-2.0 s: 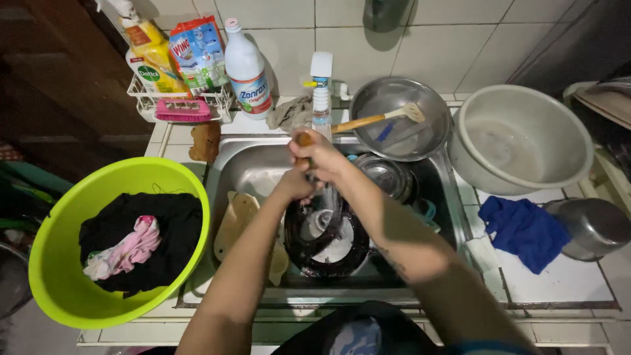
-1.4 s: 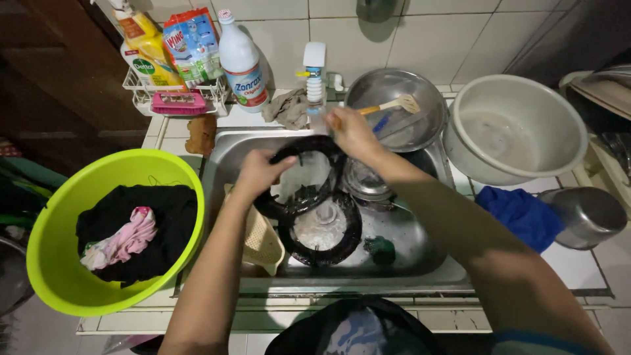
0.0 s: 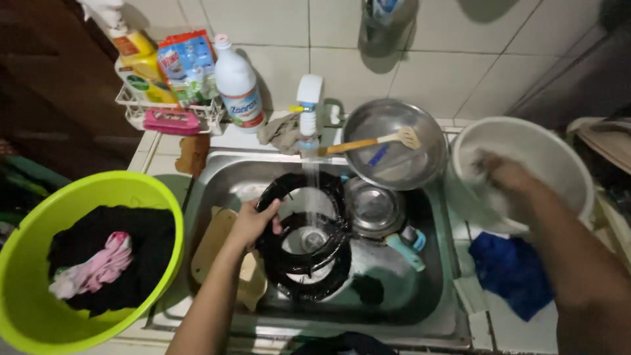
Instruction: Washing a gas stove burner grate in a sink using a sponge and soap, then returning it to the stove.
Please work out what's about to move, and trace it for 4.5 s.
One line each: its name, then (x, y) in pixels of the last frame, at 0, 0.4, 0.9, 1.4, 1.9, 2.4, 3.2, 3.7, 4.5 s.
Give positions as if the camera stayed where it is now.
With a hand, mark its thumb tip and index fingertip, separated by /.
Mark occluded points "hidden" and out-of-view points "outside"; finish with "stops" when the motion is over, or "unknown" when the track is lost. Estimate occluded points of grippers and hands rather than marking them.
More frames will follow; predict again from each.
black ring burner grate: (303, 221) (314, 217) (301, 223) (299, 218) (305, 230) (330, 225) (305, 225) (307, 220) (301, 216)
orange and green sponge: (480, 168) (346, 159) (303, 191) (333, 197) (325, 169) (304, 175) (300, 177) (305, 174) (311, 168)
left hand: (275, 202)/(277, 210) (291, 204)/(287, 208) (280, 208)/(278, 218) (270, 205)/(270, 219) (284, 210)/(281, 214) (328, 203)/(323, 187) (276, 191)/(273, 198) (283, 190)/(286, 207) (268, 195)/(273, 211)
right hand: (483, 168)/(479, 166) (354, 168)/(348, 151) (303, 195)/(298, 185) (336, 202)/(327, 188) (310, 174)/(316, 167) (287, 164)/(285, 156) (294, 154)/(288, 156) (281, 137)/(290, 163) (300, 176)/(305, 163)

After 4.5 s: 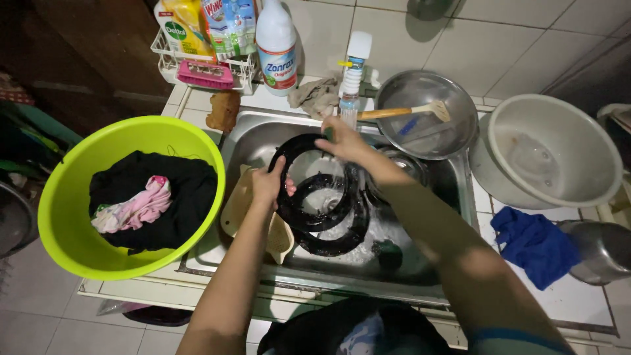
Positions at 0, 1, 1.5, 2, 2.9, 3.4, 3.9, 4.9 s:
black ring burner grate: (314, 182) (335, 172) (331, 172) (340, 171) (374, 184) (324, 153) (386, 184) (347, 168)
orange and green sponge: (329, 133) (424, 135) (542, 145) (529, 138) stops
left hand: (281, 158)/(285, 175) (290, 162)/(299, 180) (286, 164)/(295, 179) (294, 167)/(306, 185) (344, 142)/(345, 162) (278, 119)/(287, 142) (356, 137)/(360, 152) (336, 157)/(335, 147)
right hand: (317, 140)/(323, 127) (433, 122)/(426, 116) (575, 113)/(538, 125) (406, 151)/(405, 151) (412, 198)/(414, 181) (359, 144)/(359, 137) (409, 196)/(410, 183) (357, 151)/(362, 148)

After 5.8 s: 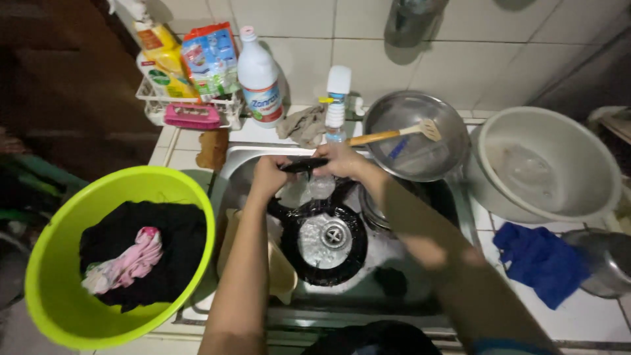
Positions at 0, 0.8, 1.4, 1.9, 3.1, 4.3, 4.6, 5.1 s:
black ring burner grate: (311, 187) (458, 188) (524, 172) (528, 156) (506, 89) (503, 114) stops
black ring burner grate: (324, 244) (324, 244) (324, 244) (324, 244) (324, 244) (329, 227) (329, 209) (327, 218)
dark green scouring pad: (390, 281) (390, 281) (390, 281) (390, 281) (390, 281) (390, 269) (384, 267) (360, 255)
left hand: (297, 179)/(293, 169) (348, 148)/(344, 158) (349, 153)/(334, 154) (383, 152)/(379, 152) (343, 187)/(341, 181) (305, 209)/(297, 198) (301, 194)/(296, 194) (297, 191)/(294, 192)
right hand: (314, 174)/(313, 161) (448, 162)/(441, 142) (532, 140)/(530, 119) (533, 124)/(542, 101) (534, 79)/(546, 79) (376, 275)/(371, 268) (378, 281)/(372, 265) (347, 245)/(355, 236)

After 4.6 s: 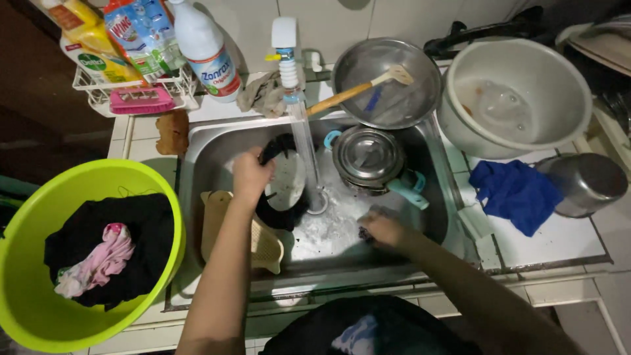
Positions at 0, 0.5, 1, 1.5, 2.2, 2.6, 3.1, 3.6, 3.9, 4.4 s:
black ring burner grate: (283, 182) (279, 191) (291, 206) (288, 208) (297, 218) (292, 221) (294, 221) (295, 227) (292, 220) (307, 212)
dark green scouring pad: (369, 229) (339, 221) (281, 194) (308, 176) (313, 168) (285, 191) (315, 168) (288, 172) (322, 168) (302, 191)
left hand: (272, 165)/(268, 165) (267, 162)/(265, 164) (258, 170)/(267, 174) (282, 187)/(279, 182) (292, 206)/(290, 193) (291, 206)/(287, 197) (288, 211)/(285, 195) (296, 209)/(291, 197) (288, 202)/(277, 194) (288, 184)/(293, 186)
right hand: (364, 242)/(358, 227) (327, 212)/(336, 202) (270, 199)/(283, 188) (296, 182)/(302, 167) (309, 179)/(296, 167) (297, 186)/(280, 179) (311, 175)/(303, 163) (289, 178)/(280, 163) (307, 172)/(315, 159) (291, 198)/(302, 189)

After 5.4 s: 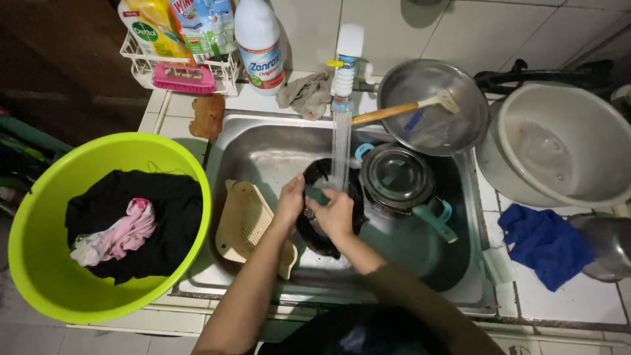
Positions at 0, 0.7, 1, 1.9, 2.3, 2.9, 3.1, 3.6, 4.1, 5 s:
black ring burner grate: (329, 207) (333, 205) (326, 200) (333, 191) (305, 183) (309, 185) stops
dark green scouring pad: (317, 194) (320, 185) (348, 182) (398, 169) (356, 144) (306, 173) (314, 167) (311, 180) (316, 180) (332, 158)
left hand: (300, 174)/(308, 178) (303, 178)/(309, 181) (306, 163)/(310, 175) (294, 167)/(295, 178) (275, 163)/(276, 176) (279, 162)/(288, 181) (280, 164)/(288, 183) (284, 165)/(291, 182) (288, 165)/(292, 185) (291, 167)/(294, 187)
right hand: (307, 194)/(319, 195) (311, 192)/(321, 191) (336, 182)/(344, 179) (369, 174)/(381, 153) (342, 146)/(353, 130) (298, 172)/(301, 164) (305, 168)/(307, 162) (304, 176)/(305, 172) (307, 175)/(309, 171) (325, 162)/(323, 155)

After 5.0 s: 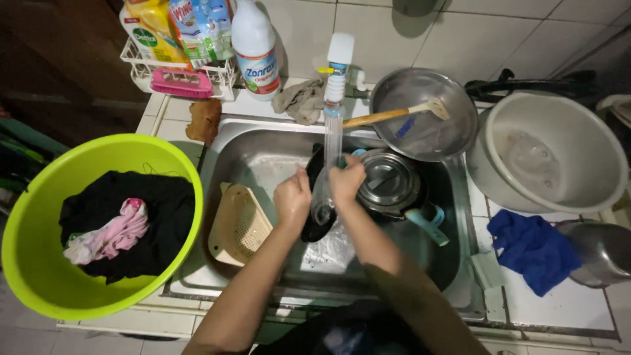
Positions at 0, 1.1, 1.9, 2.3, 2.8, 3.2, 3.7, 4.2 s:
black ring burner grate: (321, 192) (318, 182) (327, 168) (323, 170) (341, 173) (361, 183) (345, 194) (325, 177)
dark green scouring pad: (341, 163) (355, 128) (389, 157) (376, 161) (390, 163) (417, 173) (390, 171) (362, 143)
left hand: (303, 171)/(305, 190) (284, 147)/(278, 175) (295, 155)/(288, 166) (287, 156)/(285, 167) (307, 161)/(302, 170) (340, 151)/(325, 144) (343, 159)/(333, 149) (320, 153)/(301, 156)
right hand: (335, 167)/(333, 161) (343, 137)/(350, 122) (381, 168)/(382, 151) (362, 174)/(364, 159) (379, 171)/(381, 153) (402, 186)/(407, 167) (378, 176)/(379, 162) (354, 153)/(354, 139)

